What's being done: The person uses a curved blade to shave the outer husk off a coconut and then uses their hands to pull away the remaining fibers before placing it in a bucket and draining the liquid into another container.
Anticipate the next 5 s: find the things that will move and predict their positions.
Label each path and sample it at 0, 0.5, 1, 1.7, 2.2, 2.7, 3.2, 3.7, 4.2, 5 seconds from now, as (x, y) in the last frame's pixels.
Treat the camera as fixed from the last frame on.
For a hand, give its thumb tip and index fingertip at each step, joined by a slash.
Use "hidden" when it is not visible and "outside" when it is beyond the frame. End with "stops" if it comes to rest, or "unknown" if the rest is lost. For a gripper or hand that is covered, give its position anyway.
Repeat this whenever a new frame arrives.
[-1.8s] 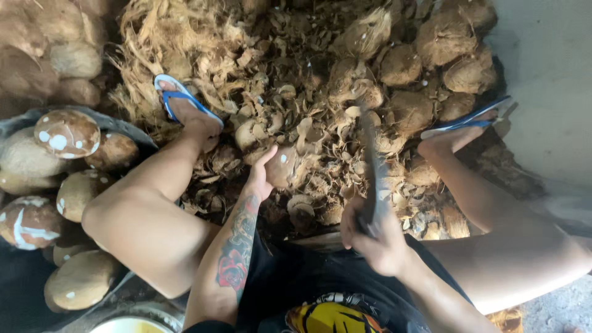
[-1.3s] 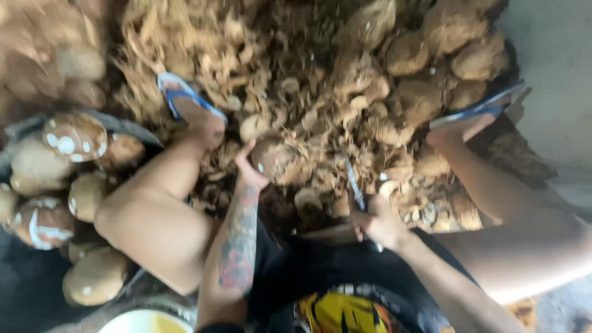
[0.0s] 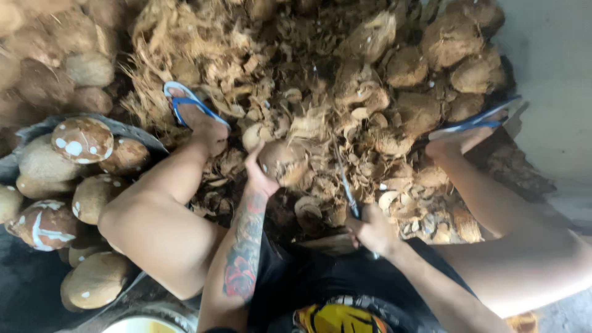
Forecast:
smooth brown coconut with white spots: (282, 163) (287, 174) (284, 175) (286, 166) (285, 167) (287, 173) (286, 168) (279, 164) (290, 184) (286, 170)
curved blade: (348, 192) (331, 205) (328, 220) (336, 209) (326, 201) (469, 240) (325, 204) (321, 200) (447, 227) (325, 205)
left hand: (261, 139)/(280, 142) (280, 150)/(290, 162) (278, 151)/(286, 158) (277, 150)/(280, 147) (275, 149)/(282, 151) (279, 156)/(286, 157) (275, 153)/(285, 150) (267, 152)/(276, 147) (283, 163)/(290, 165) (279, 150)/(282, 153)
right hand: (345, 223)/(350, 240) (335, 235)/(338, 242) (337, 237)/(337, 228) (323, 228)/(331, 227) (331, 233)/(343, 236) (364, 241)/(364, 253) (335, 254)/(339, 259) (329, 232)/(337, 236) (355, 265)/(358, 262) (332, 232)/(326, 219)

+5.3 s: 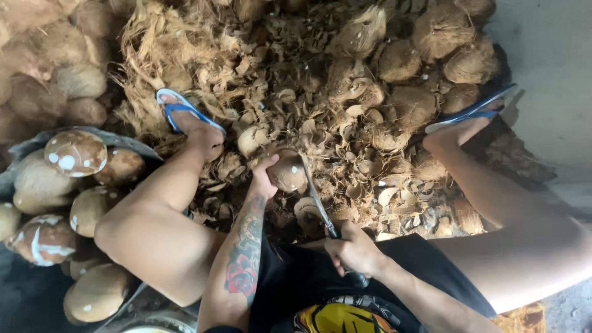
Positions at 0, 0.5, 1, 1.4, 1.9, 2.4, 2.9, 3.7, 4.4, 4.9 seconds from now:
smooth brown coconut with white spots: (288, 171) (276, 162) (279, 166) (277, 157) (286, 156) (281, 157) (284, 167) (279, 161) (285, 168) (289, 163)
curved blade: (319, 203) (333, 203) (355, 217) (337, 182) (315, 186) (311, 186) (316, 192) (320, 196) (326, 159) (318, 158)
left hand: (277, 156)/(283, 151) (258, 147)/(269, 144) (267, 154)/(273, 144) (257, 138)/(273, 135) (272, 141)/(280, 139) (272, 144)/(277, 141) (274, 148)/(281, 147) (265, 141)/(287, 138) (275, 148)/(279, 156) (278, 142)/(280, 151)
right hand: (330, 250)/(337, 261) (329, 234)/(337, 249) (324, 242)/(324, 238) (325, 223)/(326, 232) (317, 221)/(322, 217) (324, 222)/(325, 212) (331, 228)/(336, 219) (336, 231)/(335, 208) (331, 196)/(339, 180) (329, 190)/(335, 172)

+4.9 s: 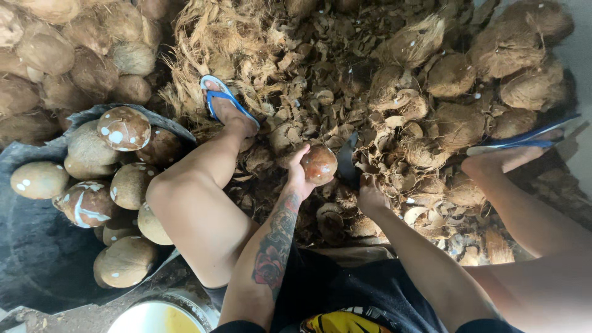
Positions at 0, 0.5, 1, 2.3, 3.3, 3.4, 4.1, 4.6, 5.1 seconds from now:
smooth brown coconut with white spots: (319, 165) (284, 77) (3, 126) (84, 183) (83, 188) stops
curved blade: (348, 162) (354, 178) stops
hairy fibrous coconut: (465, 190) (465, 190) (465, 190) (465, 190) (465, 190) (465, 190) (465, 190) (465, 190) (439, 189)
left hand: (311, 142)/(312, 152) (268, 39)/(285, 50) outside/(19, 85) (2, 205)/(71, 183) (296, 31)/(313, 46) (329, 52)/(333, 65) (398, 118)/(387, 70) (391, 114)/(381, 62) (349, 102)/(343, 79)
right hand: (356, 196)/(363, 178) (308, 87)/(305, 58) (52, 92)/(26, 80) (112, 157)/(109, 145) (418, 57)/(404, 60) (433, 87)/(421, 85) (423, 178)/(418, 174) (403, 214)/(426, 180) (417, 201)/(441, 175)

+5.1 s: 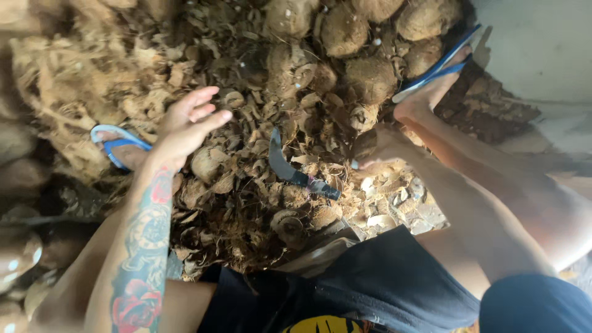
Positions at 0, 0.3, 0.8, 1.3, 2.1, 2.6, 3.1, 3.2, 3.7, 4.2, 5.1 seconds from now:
hairy fibrous coconut: (375, 151) (346, 173) (263, 185) (238, 142) (248, 134) (239, 130) (242, 133) (241, 132) (249, 128) (267, 137) (276, 147)
left hand: (230, 117)/(217, 90) (255, 188)/(242, 126) (240, 177)/(241, 165) (194, 137)/(217, 125) (281, 163)/(241, 110) (268, 147)/(213, 113) (274, 165)/(218, 114) (272, 161)/(214, 114) (283, 164)/(220, 115) (294, 170)/(244, 116) (275, 176)/(272, 147)
right hand: (358, 172)/(373, 134) (331, 161)/(340, 135) (271, 148)/(283, 133) (284, 156)/(277, 135) (261, 107)/(249, 101) (250, 109)/(256, 94) (271, 119)/(265, 104) (269, 117)/(255, 103) (267, 91)/(263, 100) (281, 54)/(276, 83) outside/(320, 22)

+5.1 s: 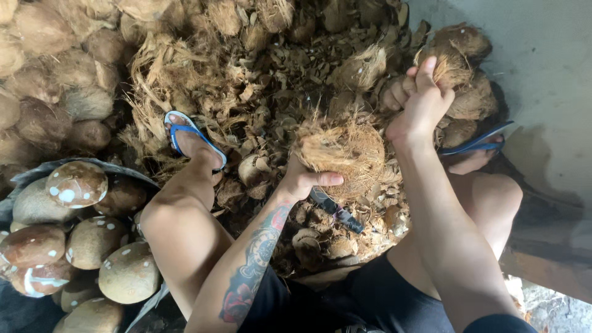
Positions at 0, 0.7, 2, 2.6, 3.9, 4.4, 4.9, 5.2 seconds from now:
hairy fibrous coconut: (344, 159) (327, 187) (326, 160) (312, 144) (307, 165) (330, 174) (323, 203) (320, 206)
bunch of husk fibers: (442, 72) (346, 161) (435, 93) hidden (508, 90) (365, 130) (361, 135) (367, 163)
left hand: (341, 180)/(342, 158) (342, 200)/(328, 149) (316, 178)/(318, 137) (300, 121)/(286, 131) (283, 176)/(288, 156) (315, 163)/(313, 140) (311, 171)/(328, 161) (304, 168)/(325, 153)
right hand: (431, 57)/(411, 76) (334, 166)/(326, 148) (484, 92)/(453, 78) (324, 112)/(337, 105) (464, 79)/(499, 71) (329, 136)/(332, 140) (351, 122)/(338, 162) (418, 111)/(373, 164)

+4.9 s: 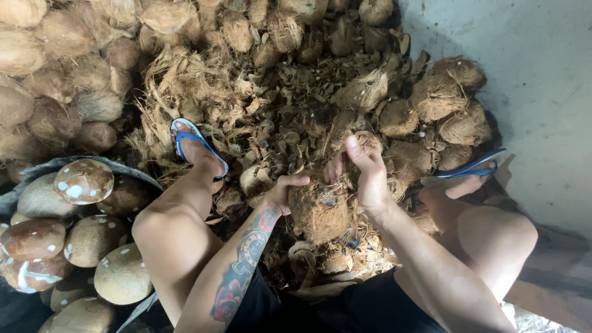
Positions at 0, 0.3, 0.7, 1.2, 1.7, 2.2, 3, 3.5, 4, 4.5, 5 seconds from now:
hairy fibrous coconut: (322, 211) (318, 216) (330, 207) (319, 186) (326, 210) (324, 176) (333, 194) (338, 198) (311, 176) (275, 166) (282, 189)
bunch of husk fibers: (361, 148) (365, 172) (374, 159) (501, 123) (330, 187) (356, 165) (362, 151) (395, 167) (402, 118) (228, 97) (187, 74)
left hand: (311, 181)/(328, 173) (305, 178)/(325, 165) (330, 201)/(332, 153) (312, 196)/(315, 150) (334, 224)/(340, 173) (334, 200)/(322, 148) (321, 212)/(337, 159) (335, 206)/(346, 164) (287, 171)/(303, 162) (249, 167)/(265, 155) (264, 185)/(275, 178)
right hand: (352, 135)/(339, 171) (413, 127)/(372, 174) (410, 119)/(373, 158) (563, 104)/(543, 76) (333, 195)/(318, 187) (338, 167)/(337, 163) (347, 140)/(340, 150) (415, 115)/(398, 129) (426, 111)/(423, 103) (242, 75)/(262, 72) (215, 106)/(223, 103)

